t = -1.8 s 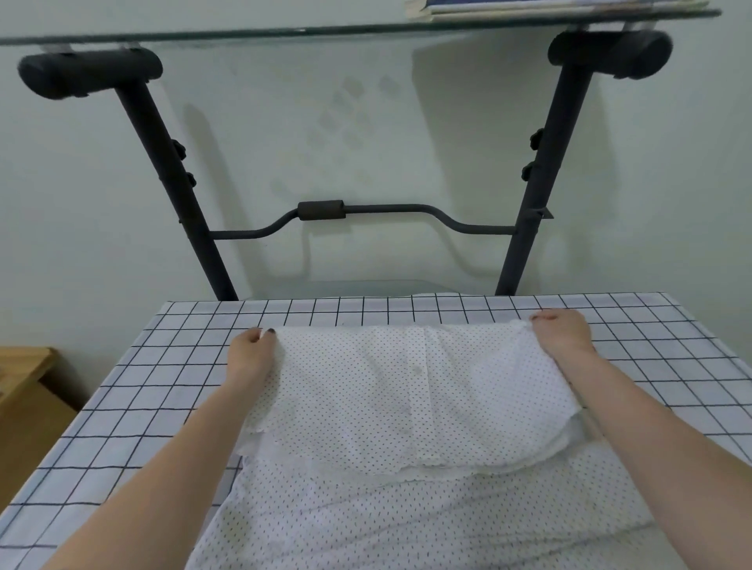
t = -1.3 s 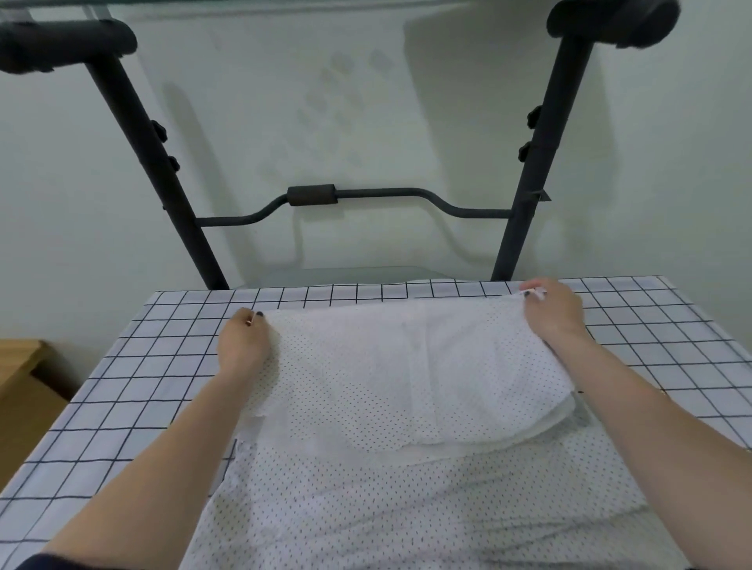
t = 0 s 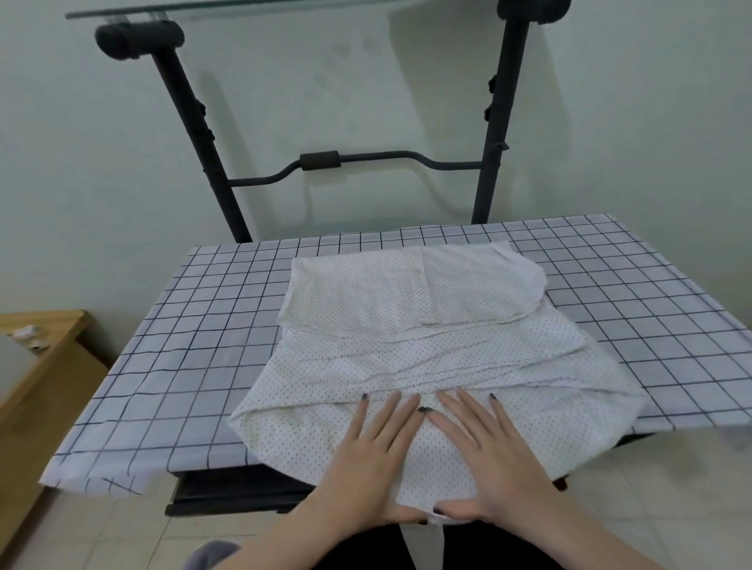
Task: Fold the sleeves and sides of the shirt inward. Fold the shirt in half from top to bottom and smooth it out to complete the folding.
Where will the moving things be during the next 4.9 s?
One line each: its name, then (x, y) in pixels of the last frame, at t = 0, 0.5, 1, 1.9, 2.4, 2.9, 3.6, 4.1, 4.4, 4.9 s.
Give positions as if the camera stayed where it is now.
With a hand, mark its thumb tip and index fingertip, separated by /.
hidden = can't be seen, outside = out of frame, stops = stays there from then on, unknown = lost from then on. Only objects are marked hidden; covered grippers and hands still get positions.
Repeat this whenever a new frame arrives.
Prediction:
white dotted shirt: (423, 364) (426, 362) (427, 358) (427, 362) (423, 367) (424, 366) (416, 310) (417, 323) (424, 335) (422, 336)
left hand: (434, 520)/(416, 416) (413, 522)/(410, 410) (403, 472)/(410, 405) (362, 347)/(356, 320) (302, 272)/(296, 275) (317, 263)/(302, 271) (292, 200)/(287, 202) (252, 250)/(277, 275) (281, 336)/(283, 344) (261, 352)/(266, 343)
right hand: (435, 518)/(430, 420) (447, 526)/(432, 416) (443, 472)/(430, 403) (487, 336)/(491, 317) (504, 249)/(509, 247) (491, 253)/(507, 258) (514, 179)/(515, 178) (545, 246)/(532, 239) (558, 328)/(558, 321) (571, 331)/(568, 319)

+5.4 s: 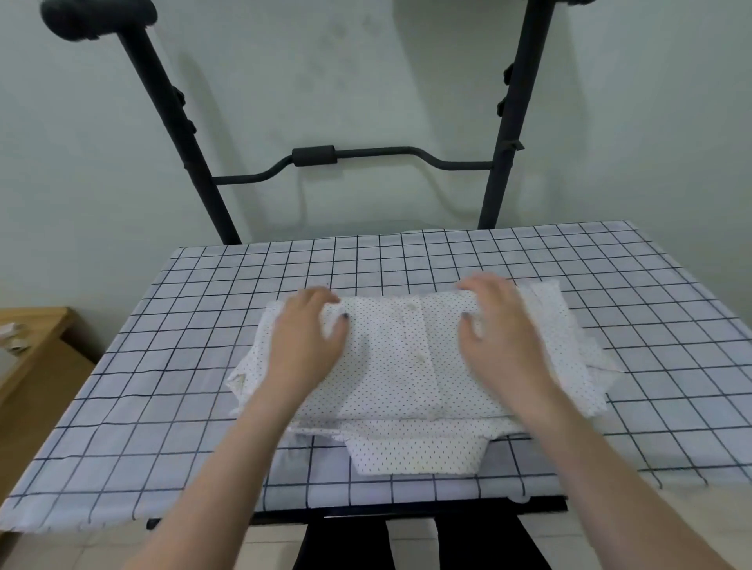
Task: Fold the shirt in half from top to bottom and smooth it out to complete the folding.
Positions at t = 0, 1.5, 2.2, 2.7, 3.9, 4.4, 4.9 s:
white dotted shirt: (417, 370) (412, 370) (384, 375) (377, 378) (388, 374) (389, 376) (406, 374)
left hand: (342, 313)/(339, 297) (539, 391)/(543, 360) (491, 310)/(499, 296) (472, 327)/(466, 289) (285, 338)/(258, 320) (283, 337)/(273, 334) (348, 348)/(344, 339)
right hand: (466, 314)/(458, 282) (566, 332)/(563, 330) (435, 362)/(440, 329) (471, 311)/(466, 287) (429, 342)/(433, 310) (421, 353)/(427, 316) (413, 362)/(425, 319)

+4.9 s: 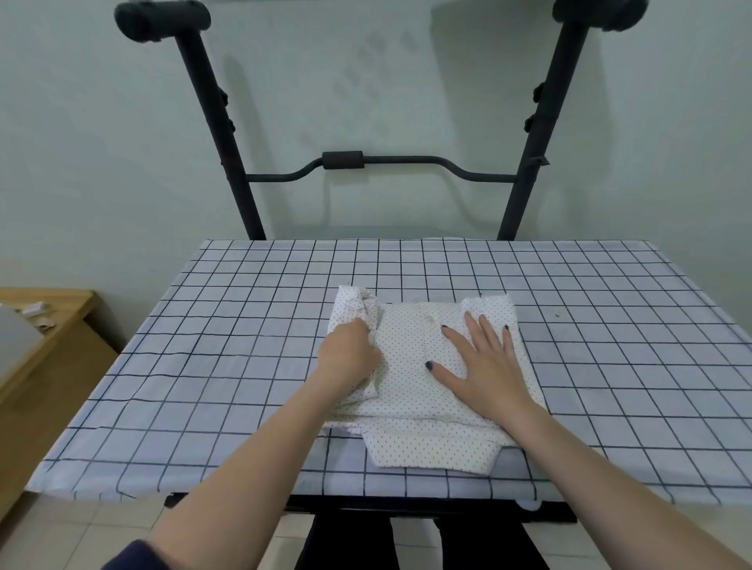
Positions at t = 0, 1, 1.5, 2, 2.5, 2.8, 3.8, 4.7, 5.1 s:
white dotted shirt: (423, 374) (429, 374) (432, 378) (426, 381) (429, 378) (429, 301) (448, 328) (491, 308) (552, 281)
left hand: (368, 345)/(364, 336) (399, 339)/(395, 370) (381, 333)/(371, 299) (387, 324)/(381, 305) (355, 330)/(341, 322) (353, 276)/(360, 256) (341, 353)/(350, 336) (446, 307)/(431, 286) (516, 273)/(499, 254)
right hand: (432, 362)/(443, 322) (453, 367)/(446, 344) (473, 326)/(463, 318) (455, 346)/(450, 321) (494, 337)/(505, 341) (509, 281)/(502, 275) (541, 360)/(527, 318) (571, 305)/(557, 284) (639, 283)/(613, 263)

